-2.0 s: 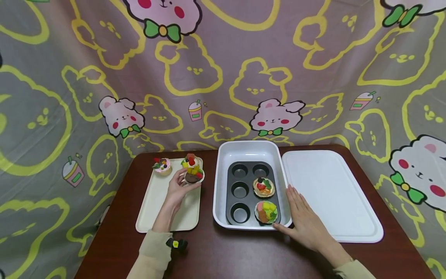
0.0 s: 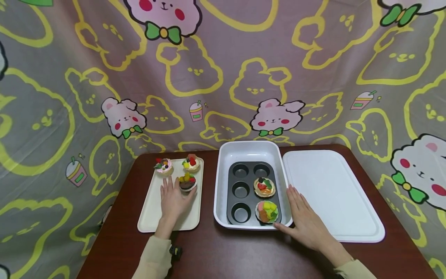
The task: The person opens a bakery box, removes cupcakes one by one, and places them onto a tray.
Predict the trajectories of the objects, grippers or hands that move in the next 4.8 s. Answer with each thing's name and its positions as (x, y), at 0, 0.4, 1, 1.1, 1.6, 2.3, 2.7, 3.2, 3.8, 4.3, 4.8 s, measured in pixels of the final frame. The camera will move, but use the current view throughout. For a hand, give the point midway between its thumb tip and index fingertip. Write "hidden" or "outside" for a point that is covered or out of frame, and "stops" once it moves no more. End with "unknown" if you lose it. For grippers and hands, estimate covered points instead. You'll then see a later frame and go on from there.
left hand: (185, 184) (194, 178) (238, 179) (245, 180) (262, 183) (268, 183) (269, 186) (266, 191) (266, 191) (267, 190) (265, 184)

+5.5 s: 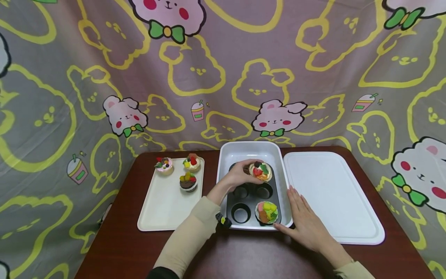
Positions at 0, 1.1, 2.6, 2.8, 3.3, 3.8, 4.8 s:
tart-style cupcake with strawberry and green leaf: (261, 172) (227, 171) (161, 184) (158, 185) (158, 187) stops
left hand: (263, 172) (227, 170) (160, 184) (158, 185) (157, 186) (155, 189) (219, 189)

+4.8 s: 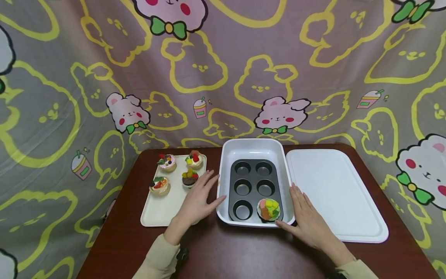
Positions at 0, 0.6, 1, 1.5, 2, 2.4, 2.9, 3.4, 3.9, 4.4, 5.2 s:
cupcake with yellow, pink and green topping: (268, 209) (268, 209) (268, 209) (269, 210) (269, 210) (269, 210) (265, 199) (255, 192) (232, 190) (206, 192) (186, 200)
left hand: (221, 186) (255, 201) (267, 208) (271, 212) (272, 211) (271, 212) (269, 203) (258, 192) (234, 191) (208, 191) (188, 200)

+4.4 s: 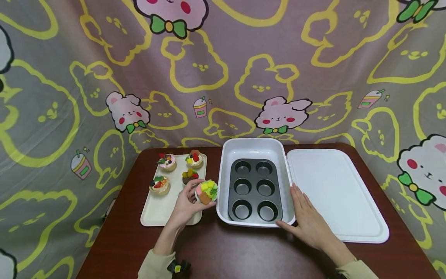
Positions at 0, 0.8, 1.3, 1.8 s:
cupcake with yellow, pink and green topping: (206, 192) (186, 200) (186, 201) (188, 203)
left hand: (208, 191) (188, 200) stops

